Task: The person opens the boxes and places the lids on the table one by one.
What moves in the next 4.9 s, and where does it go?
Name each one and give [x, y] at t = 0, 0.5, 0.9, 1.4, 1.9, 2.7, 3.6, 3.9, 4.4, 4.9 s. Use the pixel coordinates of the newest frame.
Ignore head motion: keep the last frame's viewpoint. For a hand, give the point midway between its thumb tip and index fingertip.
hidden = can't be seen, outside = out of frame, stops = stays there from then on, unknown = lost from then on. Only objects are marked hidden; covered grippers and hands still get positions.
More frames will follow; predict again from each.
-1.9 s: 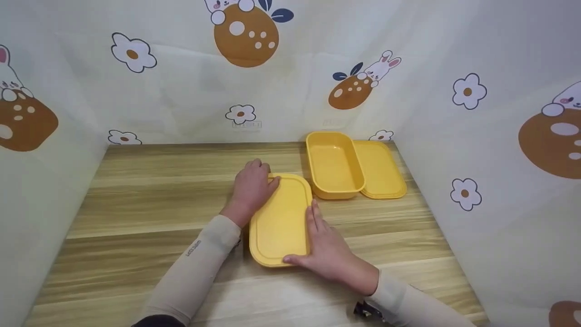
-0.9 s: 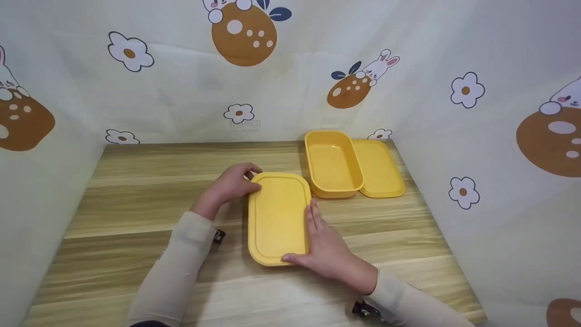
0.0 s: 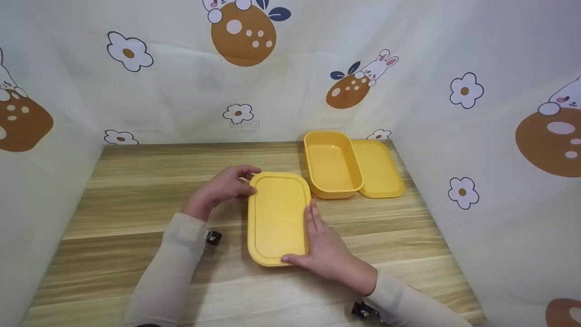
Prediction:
yellow plastic lid: [279, 219] [278, 218] [278, 218] [279, 217] [278, 215] [261, 202] [236, 195] [227, 191] [218, 181] [208, 175]
left hand: [256, 185] [257, 185] [257, 184] [257, 183] [256, 181] [232, 170] [204, 165] [194, 160] [177, 154] [165, 148]

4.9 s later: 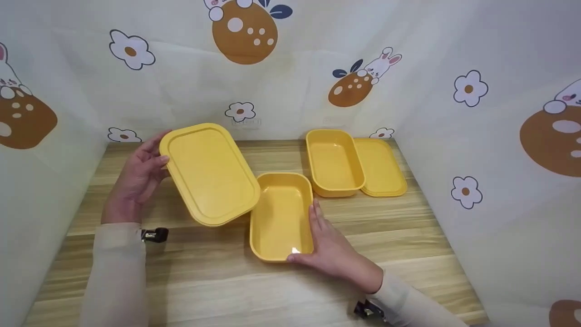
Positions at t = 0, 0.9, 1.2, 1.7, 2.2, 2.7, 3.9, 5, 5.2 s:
yellow plastic lid: [210, 174] [186, 173] [182, 168] [170, 164] [156, 164] [150, 163] [144, 163] [153, 165] [156, 166]
left hand: [167, 146] [150, 140] [147, 138] [139, 132] [135, 128] [134, 124] [140, 122] [156, 124] [160, 125]

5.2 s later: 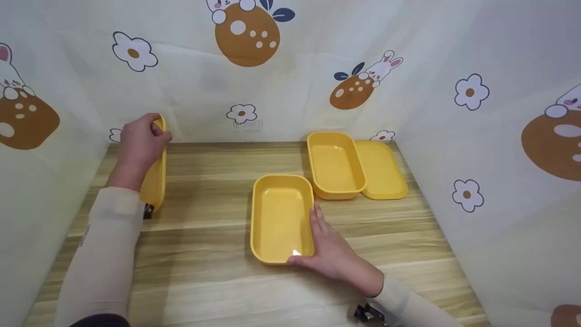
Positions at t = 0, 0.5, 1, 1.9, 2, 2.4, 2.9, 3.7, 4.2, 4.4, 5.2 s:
yellow plastic lid: [157, 167] [164, 169] [172, 172] [181, 176] [181, 177] [174, 177] stops
left hand: [162, 126] [171, 130] [182, 134] [196, 146] [196, 147] [198, 151] [198, 154] [200, 160] stops

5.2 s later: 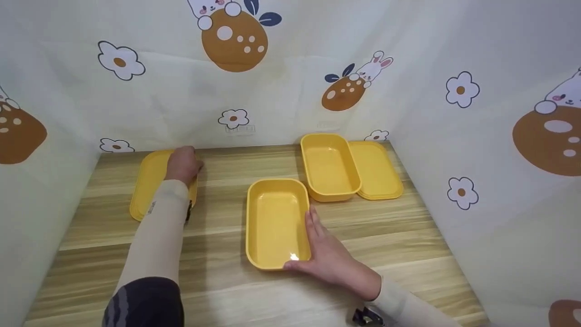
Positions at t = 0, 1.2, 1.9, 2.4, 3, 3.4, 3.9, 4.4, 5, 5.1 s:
yellow plastic box: [277, 224] [277, 224] [277, 224] [277, 224] [280, 224] [280, 224] [280, 225] [279, 221] [271, 213] [270, 211]
left hand: [194, 165] [210, 162] [250, 187] [250, 189] [249, 193] [250, 193] [249, 192] [247, 188] [239, 180] [237, 179]
right hand: [292, 241] [293, 240] [296, 236] [304, 232] [307, 238] [307, 238] [306, 238] [307, 233] [300, 223] [298, 220]

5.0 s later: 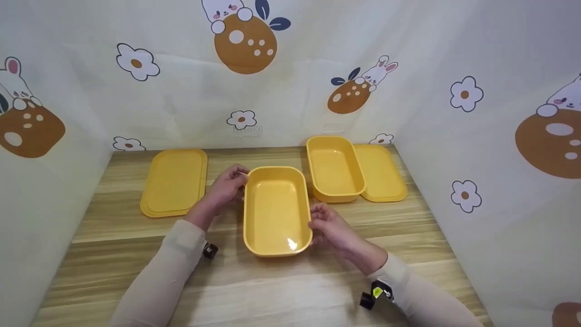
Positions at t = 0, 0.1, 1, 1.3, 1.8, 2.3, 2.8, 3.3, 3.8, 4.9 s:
yellow plastic box: [277, 211] [275, 209] [263, 195] [258, 191] [250, 185] [245, 178] [241, 174] [237, 171] [233, 168] [228, 169]
left hand: [246, 179] [244, 177] [230, 166] [226, 162] [221, 153] [215, 149] [213, 147] [206, 147] [202, 145] [198, 147]
right hand: [304, 222] [303, 219] [289, 200] [285, 196] [276, 189] [271, 181] [268, 175] [262, 174] [258, 171] [253, 172]

